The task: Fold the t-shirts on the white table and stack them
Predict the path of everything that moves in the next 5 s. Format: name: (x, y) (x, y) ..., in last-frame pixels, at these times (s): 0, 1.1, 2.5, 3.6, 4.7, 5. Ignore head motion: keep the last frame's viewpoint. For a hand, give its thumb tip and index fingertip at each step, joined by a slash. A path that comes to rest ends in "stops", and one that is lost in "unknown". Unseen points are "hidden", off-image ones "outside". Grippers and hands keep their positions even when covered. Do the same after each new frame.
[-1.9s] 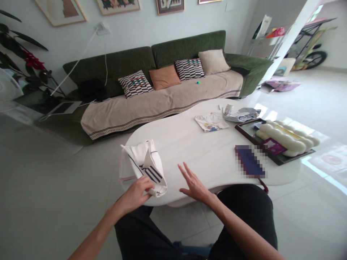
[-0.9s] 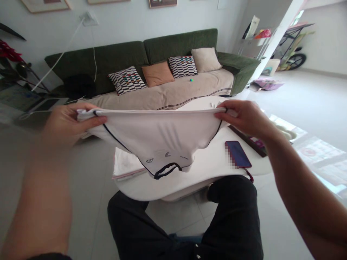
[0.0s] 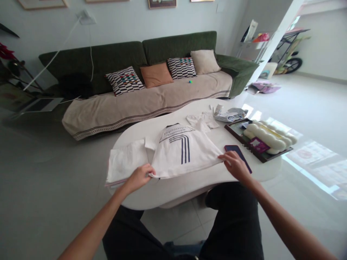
white number 7 jersey with navy trim: (182, 149) (182, 160) (188, 162) (198, 160) (197, 156) (193, 157)
left hand: (152, 177)/(155, 177) (165, 139)/(161, 135) (153, 148)/(151, 147) (175, 133)/(173, 131) (182, 147)/(179, 140) (181, 151)/(179, 143)
right hand: (226, 162)/(217, 160) (192, 138)/(192, 133) (179, 196)/(173, 194) (197, 183)/(197, 182) (191, 182)/(187, 175) (172, 188)/(172, 172)

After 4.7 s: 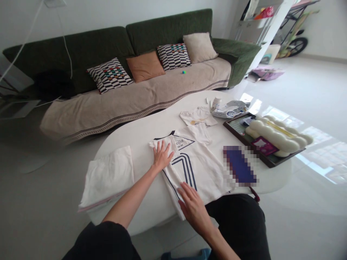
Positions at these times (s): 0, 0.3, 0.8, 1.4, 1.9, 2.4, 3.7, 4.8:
white number 7 jersey with navy trim: (191, 168) (187, 168) (173, 174) (176, 175) (169, 176) (166, 180) stops
left hand: (174, 154)/(170, 145) (172, 159)/(170, 148) (160, 155)/(159, 148) (162, 156)/(160, 148) (160, 155)/(160, 148) (153, 146)/(153, 148) (167, 134)/(167, 134) (156, 147)/(151, 141)
right hand: (184, 203)/(179, 193) (161, 209)/(161, 189) (186, 174)/(184, 167) (196, 142)/(199, 141) (177, 139)/(176, 133) (179, 186)/(181, 178) (179, 199)/(178, 182) (158, 145)/(163, 135)

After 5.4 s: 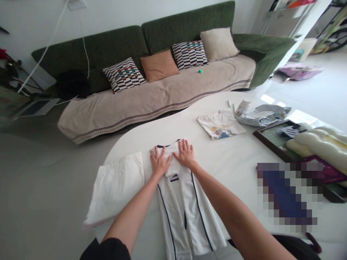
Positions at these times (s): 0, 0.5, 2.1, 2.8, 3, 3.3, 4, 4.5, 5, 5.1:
white number 7 jersey with navy trim: (183, 201) (183, 201) (190, 220) (186, 188) (186, 188) (187, 192) (187, 192) (179, 214) (200, 208) (200, 208)
left hand: (171, 156)/(164, 147) (183, 200)/(177, 182) (170, 243)/(181, 231) (165, 170)/(164, 165) (164, 168)/(162, 161) (181, 190)/(176, 173) (169, 206)/(173, 190) (139, 212)/(146, 203) (164, 214)/(169, 211) (167, 215)/(170, 211)
right hand: (173, 153)/(180, 141) (186, 197)/(188, 179) (222, 222)/(207, 211) (201, 166)/(195, 159) (194, 174)/(190, 162) (183, 189)/(186, 172) outside/(177, 220) (184, 229)/(174, 208) (233, 255)/(228, 242) (239, 245)/(233, 237)

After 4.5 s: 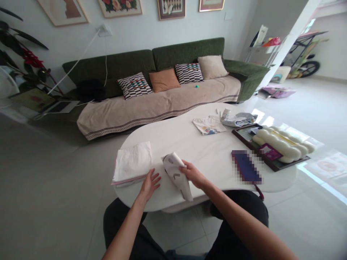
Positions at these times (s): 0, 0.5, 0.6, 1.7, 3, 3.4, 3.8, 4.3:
white number 7 jersey with navy trim: (177, 174) (191, 170) (191, 170) (205, 135) (207, 124) stops
white t-shirt with pink print: (133, 162) (133, 162) (133, 162) (133, 162) (136, 161) (142, 169) (143, 170) (142, 173)
left hand: (152, 171)/(155, 170) (167, 175)/(170, 175) (170, 175)/(171, 175) (193, 138)/(189, 132) (146, 175)/(142, 168) (137, 166)/(137, 161) (131, 159)/(129, 157) (150, 198)/(158, 192)
right hand: (180, 170)/(175, 163) (208, 189)/(207, 189) (212, 185)/(210, 186) (214, 134)/(212, 130) (193, 177)/(189, 172) (187, 186)/(184, 181) (188, 187)/(184, 182) (179, 191)/(175, 171)

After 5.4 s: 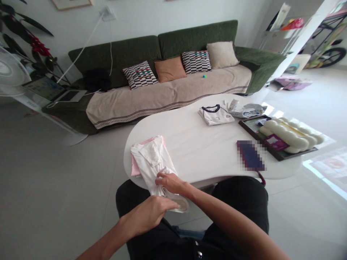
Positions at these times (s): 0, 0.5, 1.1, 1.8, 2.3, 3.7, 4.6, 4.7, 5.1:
white t-shirt with pink print: (156, 168) (155, 164) (159, 143) (192, 106) (196, 129) (195, 146) (192, 148) (195, 144) (203, 145)
left hand: (165, 210)/(182, 210) (155, 194)/(167, 190) (129, 147)/(126, 144) (136, 77)/(133, 82) (163, 149)/(166, 149) (160, 131)/(159, 131) (155, 134)/(154, 134) unknown
right hand: (164, 183)/(157, 182) (187, 182)/(173, 172) (228, 116)/(216, 113) (273, 28)/(263, 55) (254, 135)/(246, 130) (187, 176)/(184, 177) (179, 184)/(176, 184) (182, 180)/(180, 180) (202, 172)/(203, 174)

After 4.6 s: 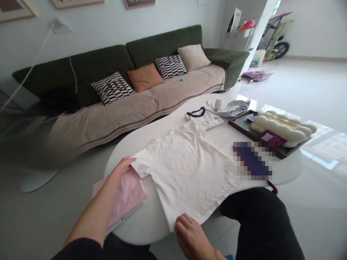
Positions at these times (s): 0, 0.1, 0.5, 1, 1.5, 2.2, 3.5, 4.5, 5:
white t-shirt with pink print: (187, 170) (189, 166) (199, 164) (200, 162) (196, 164) (200, 164) (190, 170) (191, 183) (190, 180)
right hand: (181, 232)/(178, 233) (184, 225)/(181, 226) (207, 202)/(208, 204) (210, 198)/(206, 190) (205, 235)/(198, 215) (234, 166)/(235, 166) (212, 186)/(205, 173) (233, 216)/(218, 210) (207, 165)/(199, 168)

